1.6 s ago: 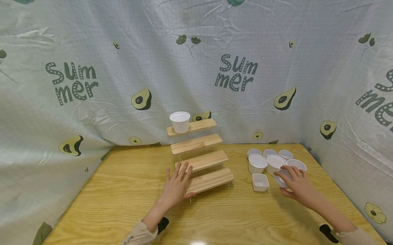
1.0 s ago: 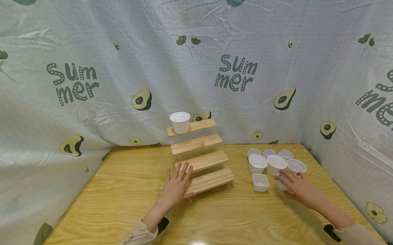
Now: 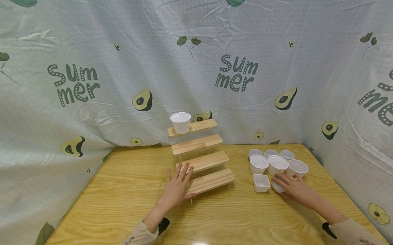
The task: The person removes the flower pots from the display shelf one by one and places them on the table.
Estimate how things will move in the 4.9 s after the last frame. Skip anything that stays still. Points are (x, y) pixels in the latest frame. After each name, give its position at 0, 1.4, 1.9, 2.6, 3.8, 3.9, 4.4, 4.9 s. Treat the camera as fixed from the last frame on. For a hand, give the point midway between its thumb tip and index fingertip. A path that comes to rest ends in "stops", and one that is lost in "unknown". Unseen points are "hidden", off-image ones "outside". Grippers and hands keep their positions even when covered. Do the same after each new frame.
right hand: (274, 187) (268, 179) (259, 174) (245, 166) (201, 140) (197, 138) (184, 127) (174, 118)

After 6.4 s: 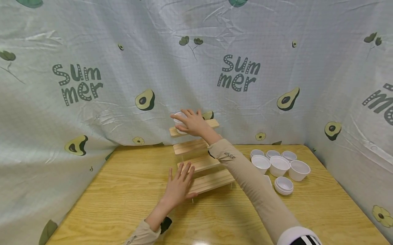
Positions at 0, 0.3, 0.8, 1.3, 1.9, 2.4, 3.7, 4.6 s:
tall white flower pot: (181, 122) (181, 122) (187, 123) (195, 125) (205, 134) (212, 142) (246, 164) (277, 173)
right hand: (171, 122) (172, 122) (177, 123) (184, 127) (194, 137) (202, 146) (234, 167) (264, 174)

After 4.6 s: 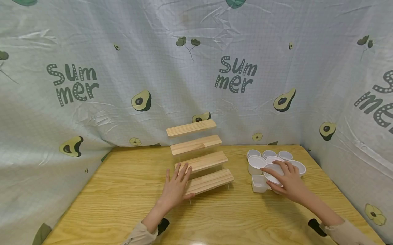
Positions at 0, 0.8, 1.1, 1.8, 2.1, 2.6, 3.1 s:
tall white flower pot: (273, 175) (298, 179) (301, 180) (301, 181) (301, 183) (301, 185) (300, 186)
right hand: (260, 175) (284, 178) (289, 178) (290, 178) (289, 179) (290, 182) (289, 183)

